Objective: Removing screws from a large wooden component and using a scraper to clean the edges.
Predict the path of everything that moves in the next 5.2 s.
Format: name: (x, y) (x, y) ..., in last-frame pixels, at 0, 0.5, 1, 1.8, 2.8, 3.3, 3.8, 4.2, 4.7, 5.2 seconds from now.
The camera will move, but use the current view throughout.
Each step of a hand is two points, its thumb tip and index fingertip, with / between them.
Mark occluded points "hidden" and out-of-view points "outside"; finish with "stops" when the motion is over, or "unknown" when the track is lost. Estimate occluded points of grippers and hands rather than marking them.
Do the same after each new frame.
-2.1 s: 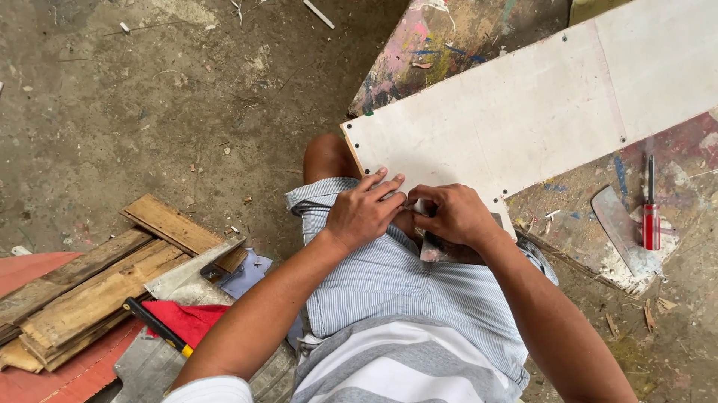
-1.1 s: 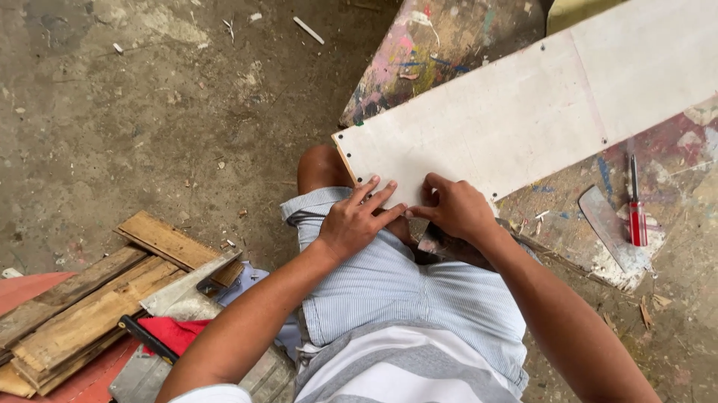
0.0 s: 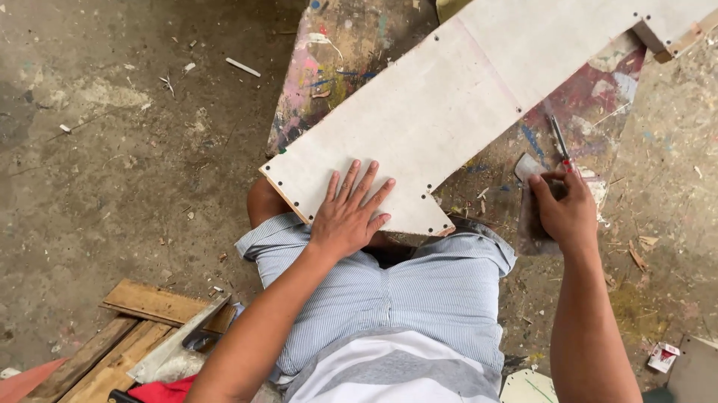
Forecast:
large white wooden number 1: (482, 74) (482, 74) (482, 73) (479, 72) (518, 41) (480, 69) (513, 82) (489, 105) (480, 52) (488, 64)
wide rectangular metal scraper: (541, 218) (529, 209) (546, 225) (536, 208) (527, 201) stops
left hand: (387, 217)/(391, 179) (286, 200)/(249, 166) (336, 221)/(328, 223) (269, 198)/(269, 200) (290, 202)/(265, 204) unknown
right hand: (533, 178)/(545, 178) (529, 171)/(544, 168) (543, 171)/(541, 179) (540, 169)/(534, 183) (556, 90)/(515, 125) (541, 89)/(454, 86) (534, 144)/(500, 144) (501, 155)/(499, 165) (477, 158)/(470, 145) (526, 223)/(548, 201)

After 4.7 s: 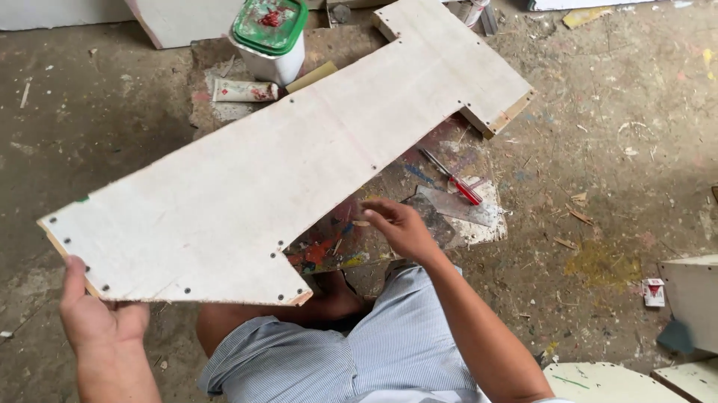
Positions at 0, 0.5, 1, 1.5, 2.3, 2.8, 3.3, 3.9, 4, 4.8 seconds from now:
large white wooden number 1: (334, 134) (343, 140) (351, 157) stops
wide rectangular metal scraper: (433, 222) (433, 222) (421, 223) (417, 230) (429, 227) (430, 225) (436, 232) (464, 206) (480, 203) (605, 244)
long narrow metal scraper: (453, 206) (453, 206) (453, 206) (453, 206) (453, 206) (453, 206) (453, 206) (453, 206) (453, 206) (476, 226)
left hand: (72, 256)/(91, 244) (100, 281)/(116, 258) (174, 294)/(179, 286) (208, 300)/(189, 300) (264, 276)/(276, 295) (374, 212)/(393, 184) (376, 210)/(394, 188) (395, 208)/(395, 184) (415, 220)/(406, 193) (463, 226)/(473, 233)
right hand: (369, 213)/(363, 203) (445, 244)/(454, 217) (416, 270)/(423, 215) (430, 265)/(421, 225) (450, 256)/(444, 221) (454, 254)/(447, 221) (462, 252)/(449, 223) (494, 230)/(485, 222) (496, 231)/(488, 228) (612, 270)/(647, 269)

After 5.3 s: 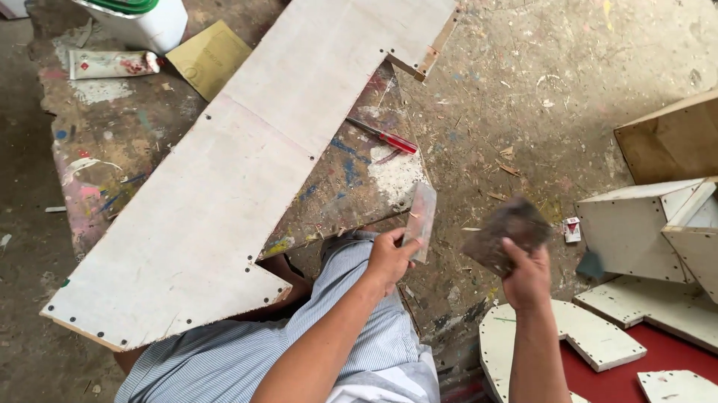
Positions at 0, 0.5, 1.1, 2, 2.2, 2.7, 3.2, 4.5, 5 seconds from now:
wide rectangular metal scraper: (507, 237) (423, 202) (512, 211) (494, 228) (496, 224) (493, 210) (447, 249) (494, 229) (508, 267)
long narrow metal scraper: (420, 222) (415, 201) (450, 216) (462, 207) (480, 226) (462, 227) (488, 207) (480, 249) (514, 322)
left hand: (426, 242)/(417, 228) (407, 239)/(415, 238) (423, 244)/(427, 243) (421, 229)/(425, 239) (436, 242)/(443, 231) (428, 241)/(437, 248) (439, 240)/(442, 263) (424, 254)/(418, 251) (464, 300)/(466, 294)
right hand: (510, 238)/(511, 229) (440, 223)/(425, 207) (513, 209)/(533, 181) (490, 221)/(505, 204) (506, 203)/(509, 193) (479, 192)/(511, 177) (439, 234)/(464, 209) (526, 222)/(524, 206) (504, 239)/(484, 238)

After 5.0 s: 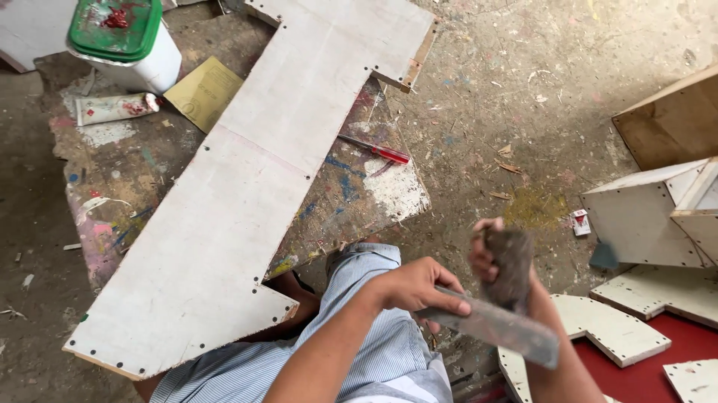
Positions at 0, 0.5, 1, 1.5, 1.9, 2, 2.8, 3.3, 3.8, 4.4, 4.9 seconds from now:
wide rectangular metal scraper: (507, 269) (499, 313) (507, 307) (476, 318) (446, 343) (447, 331) (409, 249) (411, 250) (385, 248) (331, 188) (376, 227)
long narrow metal scraper: (494, 325) (435, 281) (414, 219) (447, 266) (403, 263) (420, 241) (507, 194) (422, 226) (391, 229) (441, 239) (412, 213)
left hand: (463, 305)/(465, 299) (425, 281)/(419, 286) (395, 239)/(402, 231) (409, 237)/(398, 218) (406, 219)/(413, 220) (411, 234)/(416, 230) (395, 246)/(394, 259) (400, 220)/(431, 209) (367, 207)/(421, 194) (324, 180)/(316, 173) (389, 237)/(399, 240)
right hand: (500, 241)/(480, 241) (469, 270)/(461, 249) (478, 258)/(483, 248) (444, 252)/(432, 270) (399, 283)/(396, 303) (416, 259)/(409, 279) (481, 209)/(493, 187) (422, 227)/(433, 201) (395, 223)/(410, 190) (446, 236)/(450, 214) (423, 195)/(440, 179)

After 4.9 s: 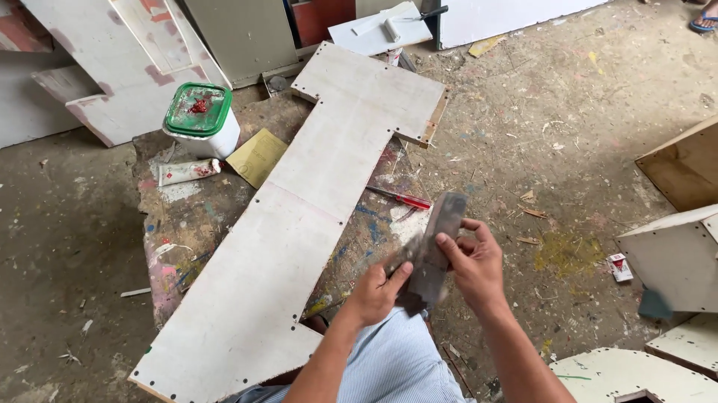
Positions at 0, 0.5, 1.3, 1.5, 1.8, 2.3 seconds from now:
wide rectangular metal scraper: (402, 264) (356, 242) (295, 263) (275, 273) (285, 276) (299, 281)
long narrow metal scraper: (434, 252) (408, 264) (342, 255) (323, 268) (328, 262) (351, 221)
left hand: (414, 272)/(423, 276) (341, 250)/(343, 268) (311, 268)/(308, 241) (293, 275)/(291, 246) (302, 282)/(310, 273) (308, 272)/(307, 288)
right hand: (442, 235)/(457, 221) (423, 245)/(429, 239) (345, 246)/(360, 241) (328, 250)/(338, 242) (327, 252)/(336, 245) (348, 220)/(343, 210)

